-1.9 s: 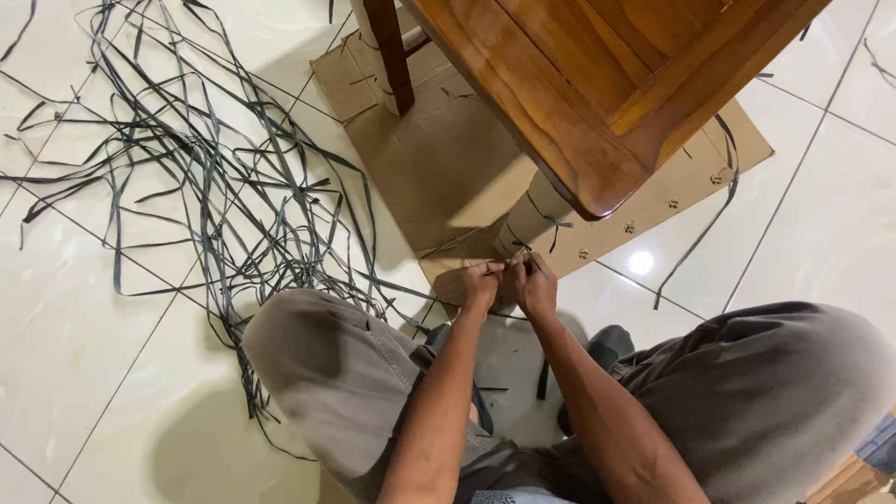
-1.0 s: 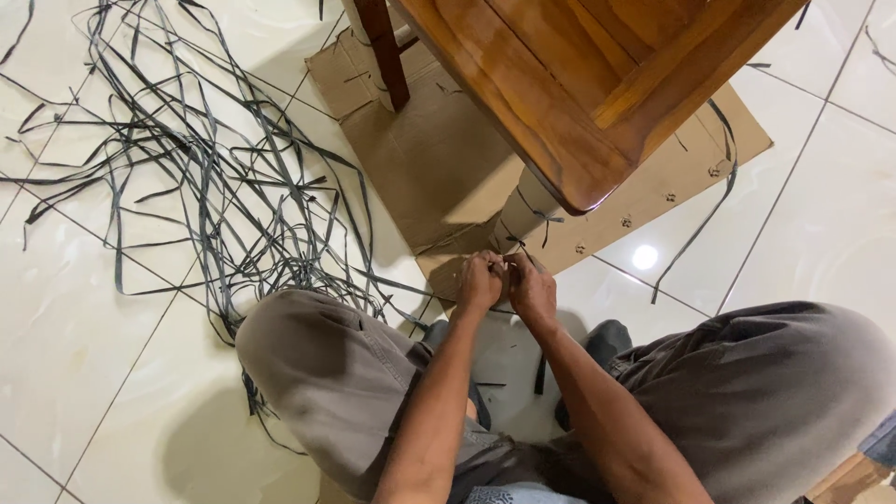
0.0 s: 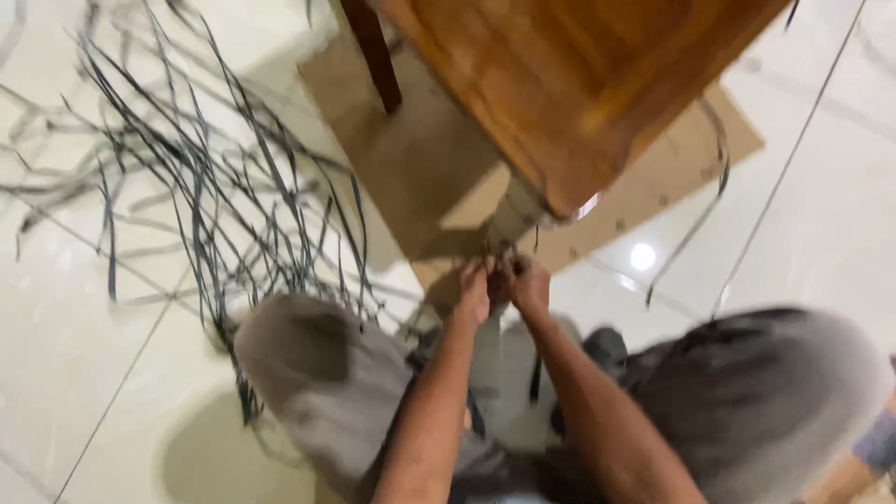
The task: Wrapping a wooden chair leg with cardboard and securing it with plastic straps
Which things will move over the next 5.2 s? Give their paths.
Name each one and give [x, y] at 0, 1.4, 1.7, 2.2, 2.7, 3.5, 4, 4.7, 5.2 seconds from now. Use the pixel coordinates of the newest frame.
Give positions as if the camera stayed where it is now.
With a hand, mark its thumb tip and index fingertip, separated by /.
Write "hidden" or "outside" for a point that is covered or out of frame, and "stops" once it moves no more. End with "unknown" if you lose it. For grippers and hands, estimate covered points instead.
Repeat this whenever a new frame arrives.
left hand: [494, 258]/[496, 260] [472, 252]/[471, 256] [469, 246]/[475, 250] [487, 263]/[496, 259] [481, 262]/[490, 262] [488, 268]/[487, 261] [506, 268]/[502, 262] [495, 271]/[498, 263] [492, 269]/[497, 267]

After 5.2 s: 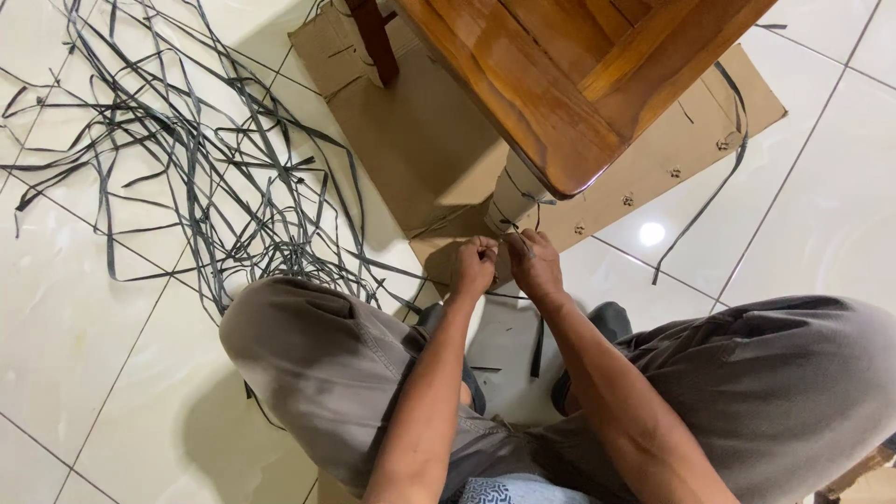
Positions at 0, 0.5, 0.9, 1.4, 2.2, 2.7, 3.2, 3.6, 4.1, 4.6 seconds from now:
left hand: [491, 250]/[496, 248] [484, 231]/[487, 234] [496, 231]/[494, 237] [492, 231]/[493, 238] [494, 231]/[495, 236] [495, 233]/[496, 239] [497, 238]/[496, 236] [497, 236]/[497, 237] [490, 231]/[493, 236] [496, 229]/[493, 228]

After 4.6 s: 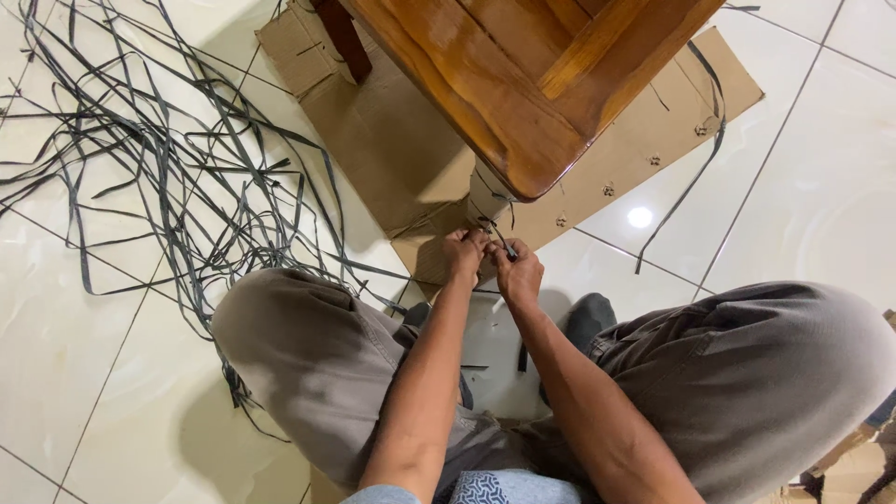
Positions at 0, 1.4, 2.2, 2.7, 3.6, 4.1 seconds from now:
wooden chair: [532, 63] [532, 63] [532, 63] [532, 63] [532, 63] outside
left hand: [482, 233]/[479, 233] [493, 232]/[478, 230] [492, 231]/[490, 231] [491, 244]/[489, 236] [308, 24]/outside outside
right hand: [492, 248]/[495, 247] [498, 250]/[499, 250] [497, 251]/[498, 251] [507, 259]/[509, 262] [590, 121]/[645, 63] [552, 109]/[647, 56]

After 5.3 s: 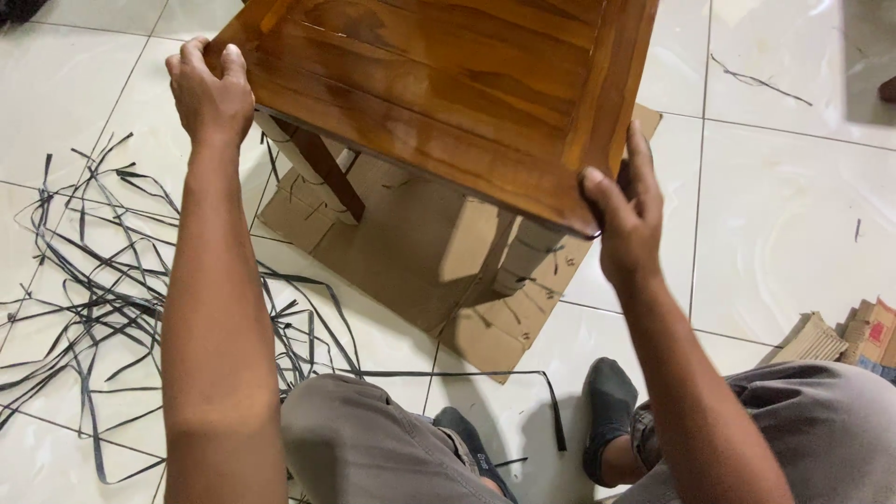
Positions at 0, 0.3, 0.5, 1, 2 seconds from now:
wooden chair: [448, 91] [474, 95] [496, 101] [566, 147] [615, 223]
flat cardboard sheet: [448, 238] [457, 246] [470, 252] [504, 274] [536, 296]
left hand: [228, 50]/[208, 44] [259, 79]/[243, 73] [284, 108]/[267, 102] [344, 200]/[318, 191] [391, 310]/[361, 301]
right hand: [593, 183]/[628, 120] [655, 161]/[675, 100] [691, 159]/[701, 98] [782, 153]/[773, 143] [854, 167]/[825, 167]

